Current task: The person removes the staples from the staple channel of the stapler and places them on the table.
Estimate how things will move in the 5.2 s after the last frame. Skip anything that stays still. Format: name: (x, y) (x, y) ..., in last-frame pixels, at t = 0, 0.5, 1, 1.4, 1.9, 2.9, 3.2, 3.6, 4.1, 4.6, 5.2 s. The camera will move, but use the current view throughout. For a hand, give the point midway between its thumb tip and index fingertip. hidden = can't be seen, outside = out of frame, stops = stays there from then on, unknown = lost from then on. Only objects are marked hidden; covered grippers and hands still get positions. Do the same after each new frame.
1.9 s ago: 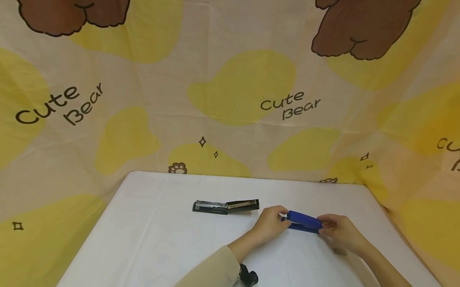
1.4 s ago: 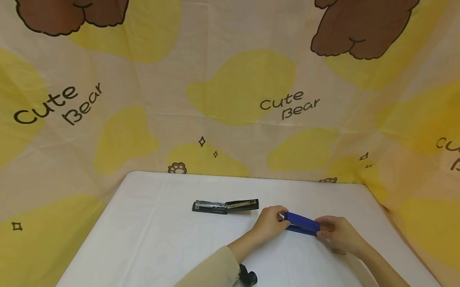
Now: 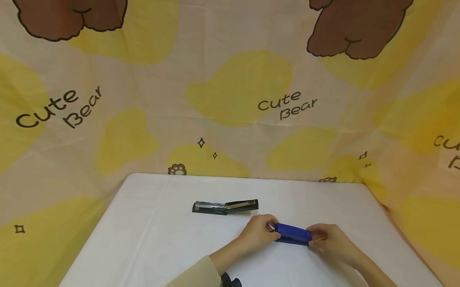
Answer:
blue stapler: (293, 234) (285, 239) (277, 243) (272, 245) (265, 248) (253, 250) (250, 249) stops
left hand: (277, 232) (269, 238) (260, 242) (254, 245) (246, 249) (233, 251) (231, 251) (231, 252) stops
right hand: (306, 239) (298, 245) (292, 249) (286, 252) (279, 254) (260, 250) (249, 247) (242, 248) (240, 250) (240, 250) (243, 248)

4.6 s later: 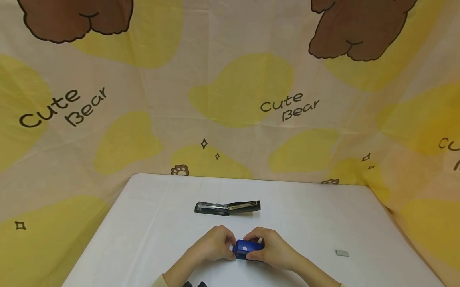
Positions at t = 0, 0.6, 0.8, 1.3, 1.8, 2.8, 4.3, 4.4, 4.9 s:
blue stapler: (249, 250) (249, 250) (249, 250) (254, 252) (258, 254) (263, 254) (269, 255) stops
right hand: (242, 251) (244, 248) (245, 247) (252, 245) (262, 244) (279, 245) (298, 251) (298, 251) (299, 256)

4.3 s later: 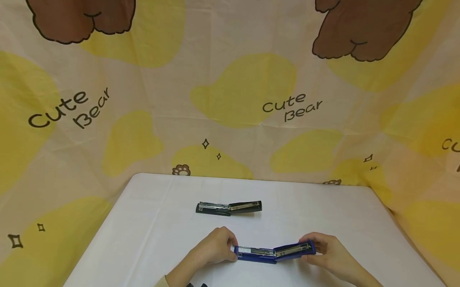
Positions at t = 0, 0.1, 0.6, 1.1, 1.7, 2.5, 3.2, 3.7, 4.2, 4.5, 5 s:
blue stapler: (270, 255) (270, 255) (271, 255) (271, 255) (268, 254) (256, 255) (249, 256) (248, 256) (246, 256) stops
right hand: (299, 251) (300, 251) (301, 257) (300, 240) (278, 242) (258, 254) (249, 258) (248, 257) (247, 255) (243, 254) (242, 254)

